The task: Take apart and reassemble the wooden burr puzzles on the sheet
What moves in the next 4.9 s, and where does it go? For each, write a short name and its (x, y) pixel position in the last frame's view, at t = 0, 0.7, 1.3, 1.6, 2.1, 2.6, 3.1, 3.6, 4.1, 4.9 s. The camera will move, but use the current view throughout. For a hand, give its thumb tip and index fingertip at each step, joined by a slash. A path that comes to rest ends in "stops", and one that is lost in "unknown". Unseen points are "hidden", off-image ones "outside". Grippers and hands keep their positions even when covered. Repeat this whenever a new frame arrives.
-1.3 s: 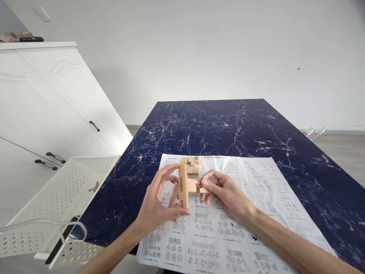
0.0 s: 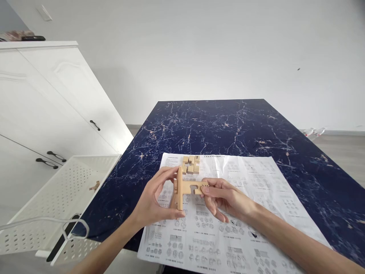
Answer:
flat wooden slotted piece marked 1: (173, 201) (173, 201) (173, 201) (173, 201) (173, 201) (173, 201) (173, 201) (173, 201) (180, 209) (193, 169)
flat wooden slotted piece marked 2: (180, 189) (192, 202) (192, 203) (190, 205) (185, 202) (182, 200) (183, 201) (162, 181) (161, 166) (177, 166)
flat wooden slotted piece marked 3: (193, 188) (181, 201) (182, 201) (182, 201) (185, 200) (186, 198) (186, 199) (173, 186) (171, 169) (177, 166)
left hand: (189, 220)/(182, 168) (193, 226)/(191, 178) (196, 233)/(189, 175) (201, 239)/(197, 180) (195, 233)/(193, 181) (194, 235)/(192, 176) (194, 241)/(191, 175) (151, 187)/(176, 175) (167, 151)/(170, 160) (175, 160)/(179, 158)
right hand: (200, 188)/(204, 198) (194, 198)/(195, 209) (194, 199)/(193, 210) (193, 204)/(187, 218) (195, 202)/(195, 218) (197, 204)/(191, 217) (197, 203)/(189, 219) (189, 210)/(181, 199) (186, 215)/(182, 206) (198, 182)/(192, 184)

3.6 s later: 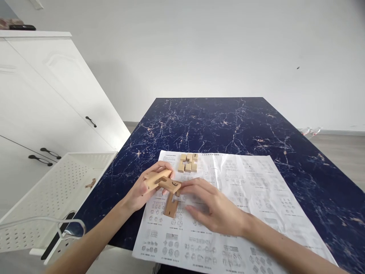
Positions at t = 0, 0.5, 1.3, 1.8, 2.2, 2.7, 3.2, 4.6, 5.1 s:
flat wooden slotted piece marked 1: (172, 205) (175, 206) (188, 166) (185, 170) (182, 176) (178, 178) (173, 191) (249, 151) (258, 150)
flat wooden slotted piece marked 2: (157, 180) (157, 165) (174, 165) (175, 168) (179, 176) (189, 195) (185, 206) (252, 151) (259, 150)
flat wooden slotted piece marked 3: (169, 185) (168, 167) (174, 164) (177, 168) (187, 170) (191, 180) (187, 186) (249, 151) (258, 150)
left hand: (145, 187)/(173, 174) (164, 149)/(167, 158) (172, 158)/(176, 156) (177, 162)/(179, 164) (175, 161)/(186, 167) (174, 191)/(196, 165) (173, 224)/(198, 179) (173, 175)/(189, 166) (173, 163)/(179, 169)
right hand: (186, 209)/(178, 197) (183, 214)/(179, 205) (195, 181)/(189, 182) (190, 186)/(187, 186) (186, 190)/(184, 189) (186, 197)/(180, 202) (186, 207)/(180, 227) (238, 147)/(238, 151) (218, 154)/(217, 162)

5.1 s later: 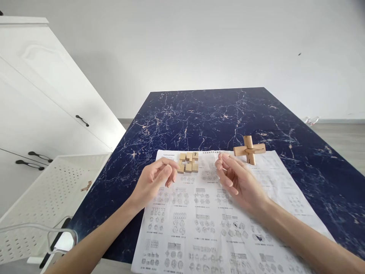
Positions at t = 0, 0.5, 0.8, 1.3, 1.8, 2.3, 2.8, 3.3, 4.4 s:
notched wooden block marked 1: (181, 162) (181, 163) (181, 163) (181, 163) (184, 168) (181, 167) (172, 146) (182, 158) (184, 163)
notched wooden block marked 3: (195, 162) (195, 162) (195, 162) (195, 161) (197, 163) (201, 169) (220, 161) (211, 153) (200, 169)
left hand: (171, 167)/(178, 172) (184, 170)/(181, 157) (196, 179)/(191, 152) (192, 177)/(189, 153) (195, 182)/(193, 159) (188, 182)/(187, 155) (167, 143)/(179, 143) (181, 155)/(183, 164) (190, 174)/(194, 156)
right hand: (222, 154)/(221, 163) (224, 153)/(223, 142) (232, 153)/(232, 142) (220, 155)/(218, 150) (202, 177)/(195, 154) (198, 180)/(198, 159) (221, 149)/(215, 167) (213, 156)/(205, 160) (200, 173)/(197, 172)

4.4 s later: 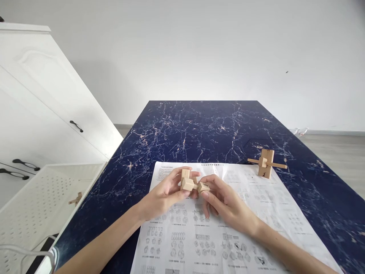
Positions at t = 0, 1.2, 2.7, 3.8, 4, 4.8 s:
notched wooden block marked 1: (186, 180) (192, 191) (191, 183) (188, 179) (187, 178) (194, 186)
notched wooden block marked 2: (194, 191) (194, 191) (194, 191) (207, 187) (205, 184) (201, 187)
notched wooden block marked 3: (202, 187) (202, 193) (190, 176) (187, 173) (186, 172) (191, 181)
left hand: (192, 191)/(195, 172) (197, 192)/(207, 185) (200, 199)/(196, 173) (198, 193)/(191, 169) (197, 192)/(189, 168) (198, 200)/(194, 173)
right hand: (202, 189)/(198, 188) (201, 196)/(208, 208) (205, 188)/(204, 179) (201, 193)/(204, 182) (205, 185)/(200, 177) (208, 190)/(202, 186)

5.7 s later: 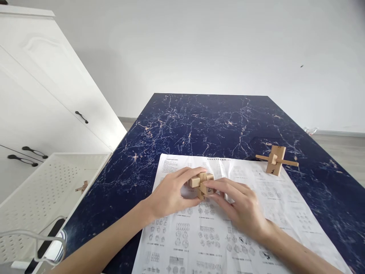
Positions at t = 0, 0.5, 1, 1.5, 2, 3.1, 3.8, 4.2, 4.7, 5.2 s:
notched wooden block marked 1: (202, 186) (203, 188) (205, 197) (235, 152) (252, 161) stops
notched wooden block marked 2: (206, 187) (206, 188) (208, 199) (234, 156) (253, 163) stops
notched wooden block marked 3: (200, 180) (202, 181) (201, 195) (237, 154) (253, 161) stops
left hand: (205, 201)/(208, 172) (206, 207)/(210, 173) (207, 218)/(217, 183) (195, 172)/(195, 157) (196, 170)/(196, 165) (183, 179)/(170, 188) (180, 180)/(170, 188) (178, 177)/(168, 187) (171, 171)/(162, 182) (168, 169)/(158, 181)
right hand: (211, 191)/(203, 187) (215, 184)/(210, 177) (213, 187)/(224, 207) (236, 158)/(226, 162) (240, 160)/(233, 156) (210, 185)/(212, 196) (205, 192)/(226, 202) (203, 193)/(224, 203) (205, 196)/(227, 206) (260, 193)/(289, 213)

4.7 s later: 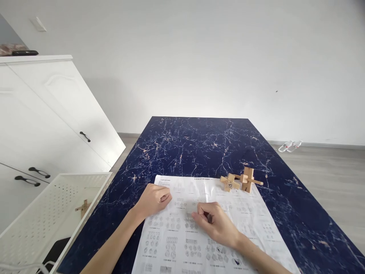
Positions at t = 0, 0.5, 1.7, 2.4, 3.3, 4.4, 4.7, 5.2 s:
flat wooden slotted piece marked 1: (246, 179) (246, 179) (251, 177) (212, 208) (186, 233) (184, 228) (181, 226) (178, 217)
flat wooden slotted piece marked 2: (249, 180) (249, 180) (252, 178) (212, 212) (187, 237) (185, 233) (182, 232) (181, 225)
flat wooden slotted piece marked 3: (247, 180) (247, 180) (252, 177) (212, 210) (185, 235) (183, 230) (180, 231) (180, 222)
left hand: (166, 192)/(159, 202) (164, 190)/(156, 201) (166, 192)/(156, 204) (181, 216)/(172, 228) (198, 261)/(188, 211) (194, 251)/(185, 207) (190, 244)/(187, 211) (176, 221)/(182, 206)
right hand: (192, 214)/(209, 222) (232, 210)/(251, 226) (260, 179)/(256, 181) (228, 214)/(218, 218) (200, 233)/(192, 234) (198, 226)/(192, 222) (198, 225)/(191, 223) (186, 239)/(182, 241)

